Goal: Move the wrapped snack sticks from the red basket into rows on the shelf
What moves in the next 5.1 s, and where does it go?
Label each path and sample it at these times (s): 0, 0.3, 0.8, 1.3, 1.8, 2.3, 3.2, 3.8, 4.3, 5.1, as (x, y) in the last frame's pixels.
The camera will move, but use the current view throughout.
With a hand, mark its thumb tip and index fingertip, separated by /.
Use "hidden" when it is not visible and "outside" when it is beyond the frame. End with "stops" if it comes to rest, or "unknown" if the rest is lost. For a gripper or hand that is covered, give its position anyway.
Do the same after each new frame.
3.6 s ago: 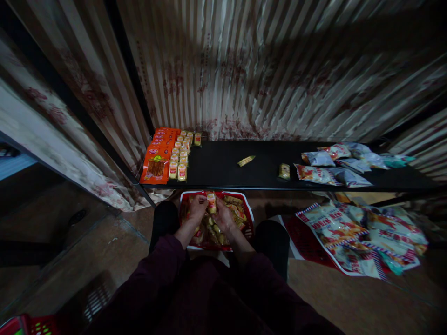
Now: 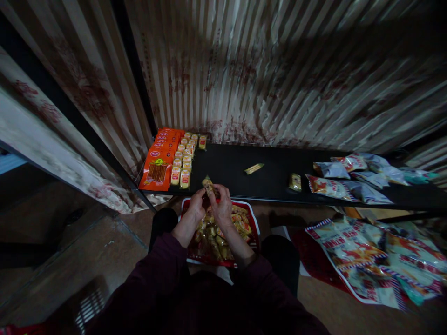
gold-wrapped snack stick with red label: (209, 189) (209, 185) (206, 183) (207, 181) (207, 177) (205, 172) (206, 163) (205, 158) (205, 154) (204, 147)
right hand: (213, 192)/(212, 186) (215, 190)/(212, 185) (214, 188)/(210, 184) (208, 184)/(210, 181) (208, 182)/(211, 178) (208, 177)/(208, 175) (210, 167)/(208, 165) (208, 163)/(208, 160) (207, 159)/(207, 156) (206, 153)/(206, 150)

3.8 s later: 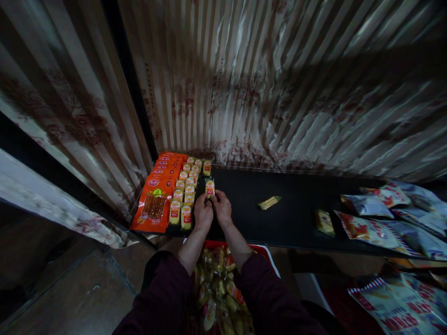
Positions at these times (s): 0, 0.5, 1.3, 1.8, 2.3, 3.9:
gold-wrapped snack stick with red label: (210, 189) (209, 184) (208, 175) stops
left hand: (209, 203)/(209, 194) (210, 194)/(210, 187) (208, 181)/(208, 177) (208, 179)/(208, 175) (208, 179)/(207, 175) (210, 186)/(208, 182)
right hand: (213, 196)/(213, 192) (211, 190)/(211, 187) (211, 182)/(210, 178) (210, 180)/(210, 175) (211, 179)/(212, 172) (210, 184)/(214, 176)

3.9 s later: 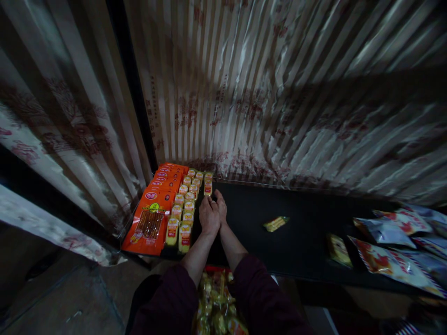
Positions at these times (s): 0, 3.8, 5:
gold-wrapped snack stick with red label: hidden (207, 289) (220, 291)
left hand: (211, 202)/(209, 197) (202, 282)/(204, 272) (217, 289)/(216, 282)
right hand: (211, 199)/(215, 191) (211, 287)/(205, 280) (232, 306)/(226, 298)

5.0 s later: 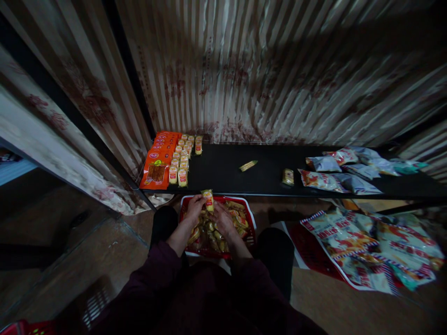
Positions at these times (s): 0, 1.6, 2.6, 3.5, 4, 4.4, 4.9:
left hand: (206, 199)/(206, 198) (207, 193)/(207, 193) (202, 190)/(204, 194) unknown
right hand: (214, 203)/(212, 203) (210, 201)/(213, 192) (208, 204)/(210, 195) (203, 207)/(203, 202) (210, 207)/(204, 199) (212, 207)/(207, 200) (207, 205)/(210, 196)

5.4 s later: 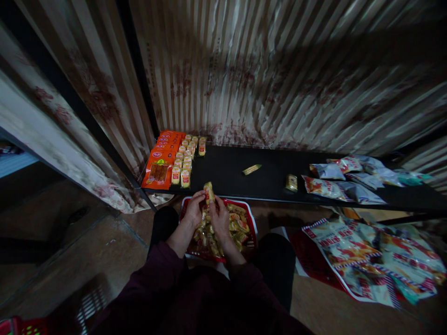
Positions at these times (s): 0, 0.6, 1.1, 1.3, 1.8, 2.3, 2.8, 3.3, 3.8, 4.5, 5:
gold-wrapped snack stick with red label: (210, 194) (205, 187) (203, 180) (203, 178) (202, 172) (202, 168) (203, 163) (203, 159) (203, 156) (203, 153) (203, 152)
left hand: (206, 198)/(204, 193) (202, 192)/(201, 185) (200, 186)/(200, 181) (201, 186)/(200, 179) (203, 182)/(202, 174) (205, 176)/(203, 169) (205, 170)/(205, 164) (203, 165)/(203, 159) (203, 162)/(204, 157) (204, 160)/(203, 155) (205, 155)/(203, 155)
right hand: (213, 202)/(212, 196) (210, 194)/(212, 189) (207, 188)/(207, 184) (207, 186)/(206, 182) (207, 180)/(205, 177) (207, 175)/(206, 172) (207, 172)/(206, 167) (207, 167)/(206, 163) (206, 165)/(205, 160) (206, 162)/(205, 157) (207, 156)/(208, 152)

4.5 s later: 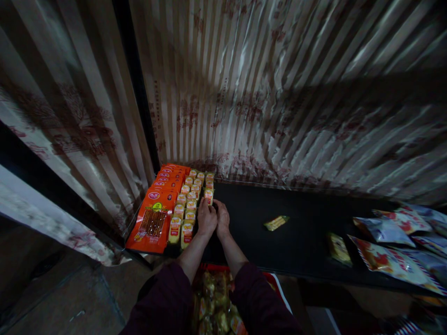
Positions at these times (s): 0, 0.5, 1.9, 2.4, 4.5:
gold-wrapped snack stick with red label: (209, 196) (209, 194) (208, 186) (207, 184) (207, 193)
left hand: (210, 207)/(209, 198) (212, 202)/(209, 198) (210, 194)/(209, 191) (210, 192)/(206, 187) (211, 202)/(210, 196)
right hand: (213, 209)/(212, 201) (215, 200)/(214, 193) (213, 190)/(214, 185) (213, 185)/(215, 180) (211, 197)/(208, 193)

